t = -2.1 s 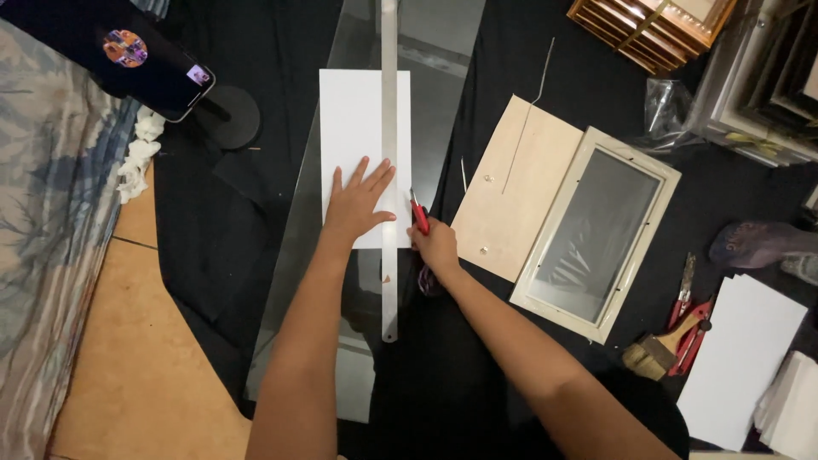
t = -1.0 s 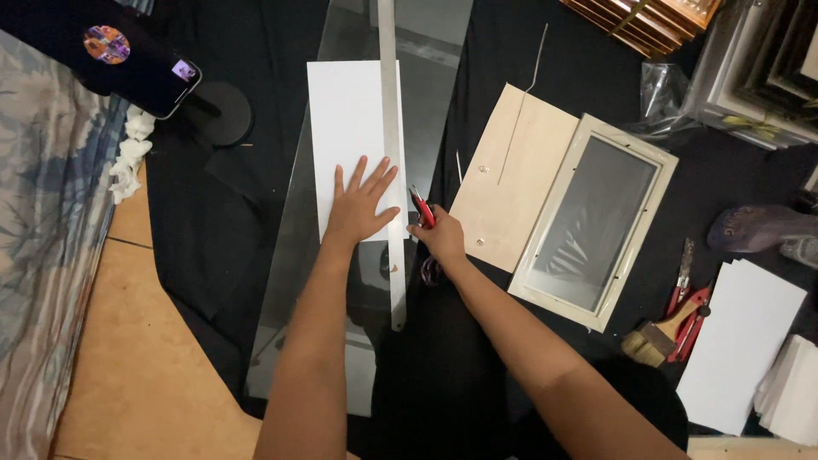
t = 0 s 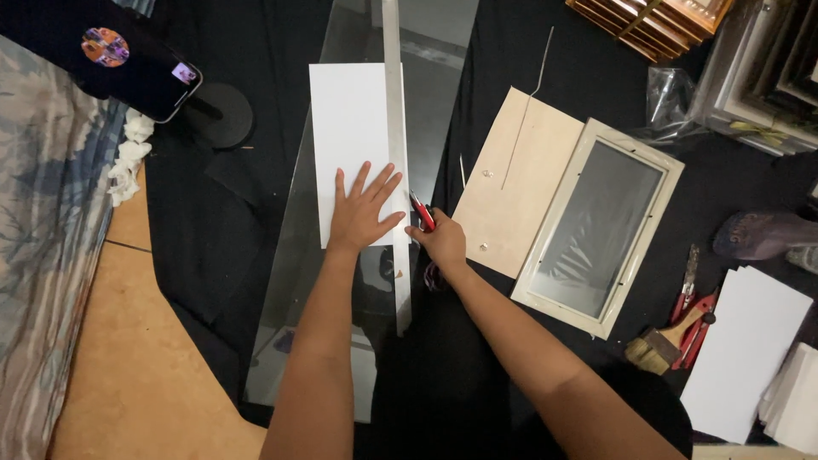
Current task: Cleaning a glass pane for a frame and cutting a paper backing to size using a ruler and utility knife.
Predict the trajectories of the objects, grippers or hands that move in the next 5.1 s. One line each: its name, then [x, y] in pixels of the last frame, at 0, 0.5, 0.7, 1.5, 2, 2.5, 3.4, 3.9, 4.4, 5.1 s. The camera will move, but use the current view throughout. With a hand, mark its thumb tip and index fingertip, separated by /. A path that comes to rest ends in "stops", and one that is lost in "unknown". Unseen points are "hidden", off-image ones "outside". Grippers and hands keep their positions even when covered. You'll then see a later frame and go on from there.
left hand: [405, 212]/[402, 173] [402, 211]/[399, 170] [403, 211]/[399, 169] [405, 212]/[402, 171] [404, 213]/[402, 172] [390, 160]/[387, 114] [395, 165]/[397, 122] [397, 177]/[397, 123] stops

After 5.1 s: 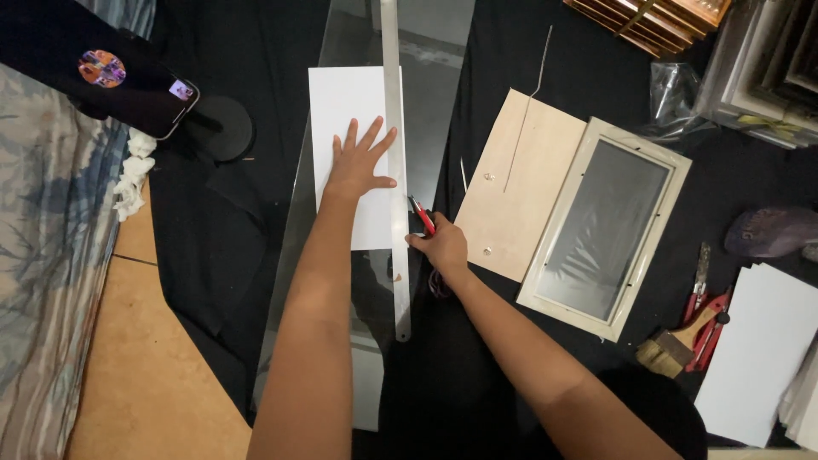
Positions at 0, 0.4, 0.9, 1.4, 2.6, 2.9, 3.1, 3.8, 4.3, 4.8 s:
red utility knife: [426, 222] [426, 222] [426, 221] [426, 222] [431, 217] [463, 221] [472, 212] [422, 98] [409, 82] [406, 79]
left hand: [397, 185]/[396, 130] [397, 185]/[396, 130] [396, 184]/[395, 129] [396, 184]/[394, 130] [395, 185]/[395, 130] [394, 187]/[394, 130] [395, 186]/[396, 124] [388, 181]/[394, 101] [380, 160]/[392, 92] [375, 121]/[391, 91]
right hand: [407, 239]/[426, 234] [407, 240]/[427, 235] [407, 239]/[429, 234] [406, 239]/[428, 235] [412, 222]/[426, 229] [457, 212]/[452, 210] [458, 212]/[463, 204] [412, 98]/[421, 107] [399, 88]/[410, 79] [399, 87]/[409, 77]

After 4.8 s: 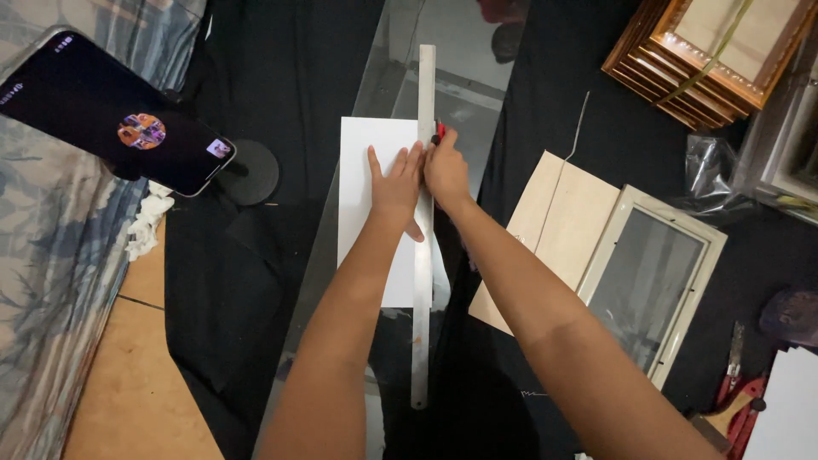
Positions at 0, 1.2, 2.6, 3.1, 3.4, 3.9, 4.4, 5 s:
red utility knife: [440, 138] [436, 140] [433, 183] [434, 194] [450, 145] [433, 130] [432, 181] [431, 192]
left hand: [411, 185]/[429, 155] [406, 187]/[428, 160] [403, 186]/[423, 155] [400, 187]/[425, 154] [398, 190]/[427, 153] [392, 193]/[422, 160] [402, 185]/[423, 154] [400, 182]/[423, 154]
right hand: [432, 146]/[442, 135] [426, 145]/[438, 138] [425, 194]/[432, 184] [425, 204]/[435, 196] [442, 145]/[451, 151] [427, 136]/[436, 140] [424, 190]/[433, 193] [423, 203]/[431, 206]

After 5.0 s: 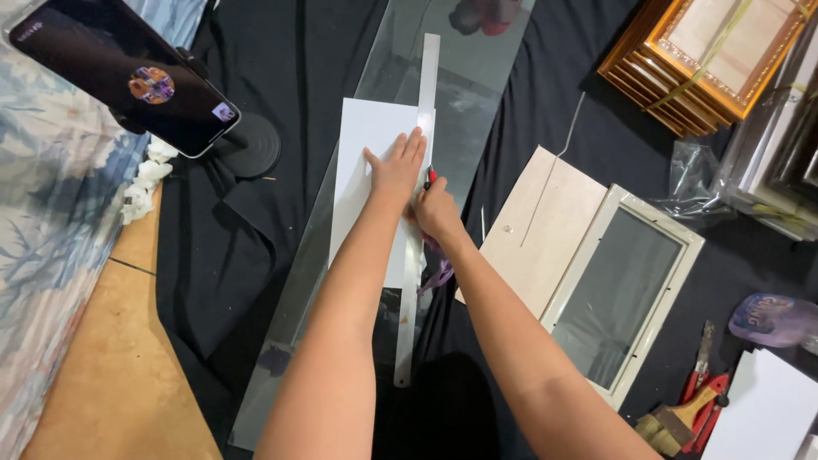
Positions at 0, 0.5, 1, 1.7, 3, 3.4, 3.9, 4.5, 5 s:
red utility knife: [431, 180] [428, 217] [430, 225] [463, 153] [435, 215] [428, 227] [427, 244] [448, 243] [435, 222]
left hand: [401, 168]/[425, 143] [405, 171]/[433, 143] [413, 226]/[418, 186] [413, 244]/[421, 203] [412, 240]/[422, 205] [408, 237]/[421, 206] [412, 242]/[422, 205] stops
right hand: [422, 191]/[430, 195] [419, 227]/[426, 233] [423, 234]/[428, 239] [431, 178]/[463, 159] [433, 228]/[435, 227] [418, 240]/[426, 241] [415, 259]/[423, 261] [441, 257]/[448, 256] [432, 236]/[433, 234]

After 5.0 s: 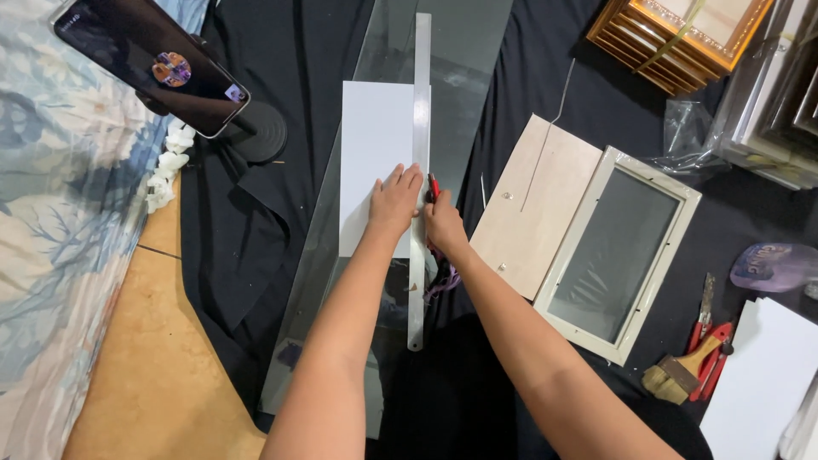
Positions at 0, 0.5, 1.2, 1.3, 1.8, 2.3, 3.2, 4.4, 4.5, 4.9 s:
red utility knife: [435, 192] [428, 199] [428, 237] [428, 238] [431, 240] [429, 252] [467, 244] [444, 240] [440, 244] [432, 232]
left hand: [416, 213]/[422, 178] [413, 204]/[421, 178] [411, 213]/[416, 196] [416, 213]/[416, 207] [407, 260]/[423, 215] [411, 262]/[424, 214] [412, 264]/[423, 215] [364, 238]/[331, 227] [365, 233]/[319, 218] [331, 220]/[311, 206]
right hand: [432, 205]/[434, 204] [417, 210]/[427, 212] [421, 250]/[427, 251] [422, 250]/[427, 252] [423, 254]/[428, 256] [421, 268]/[428, 268] [451, 256]/[457, 257] [426, 254]/[453, 244] [421, 263]/[453, 247] [431, 248]/[443, 240]

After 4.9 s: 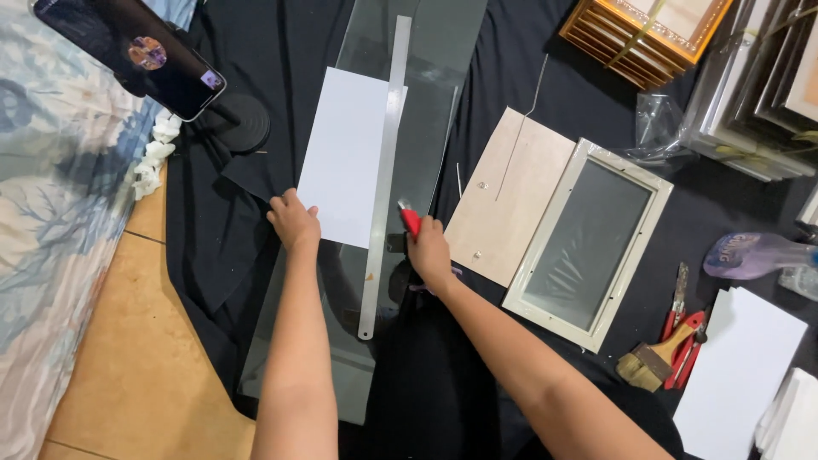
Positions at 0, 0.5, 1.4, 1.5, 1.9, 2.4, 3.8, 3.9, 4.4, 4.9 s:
white paper sheet: [349, 158] [374, 158] [407, 156] [407, 155] [386, 171] [354, 187] [335, 180] [328, 176] stops
long steel ruler: [385, 178] [407, 159] [392, 162] [392, 162] [392, 162] [355, 171] [409, 151] [411, 146] [396, 156] [398, 154]
red utility knife: [410, 221] [432, 219] [503, 187] [501, 197] [477, 194] [394, 243] [410, 231] [410, 230] [398, 239] [424, 230]
left hand: [313, 208]/[293, 195] [394, 212]/[369, 187] [385, 227]/[372, 191] [383, 212]/[366, 172] [390, 223]/[365, 197] [353, 216]/[348, 194] [392, 200]/[383, 163] [380, 194]/[370, 157] [395, 191]/[389, 156] [404, 203]/[397, 160]
right hand: [409, 236]/[420, 229] [411, 236]/[435, 227] [489, 179]/[491, 181] [486, 188]/[490, 192] [465, 198]/[471, 194] [384, 260]/[400, 250] [404, 252]/[419, 229] [403, 251]/[420, 227] [398, 260]/[410, 233] [422, 239]/[428, 228]

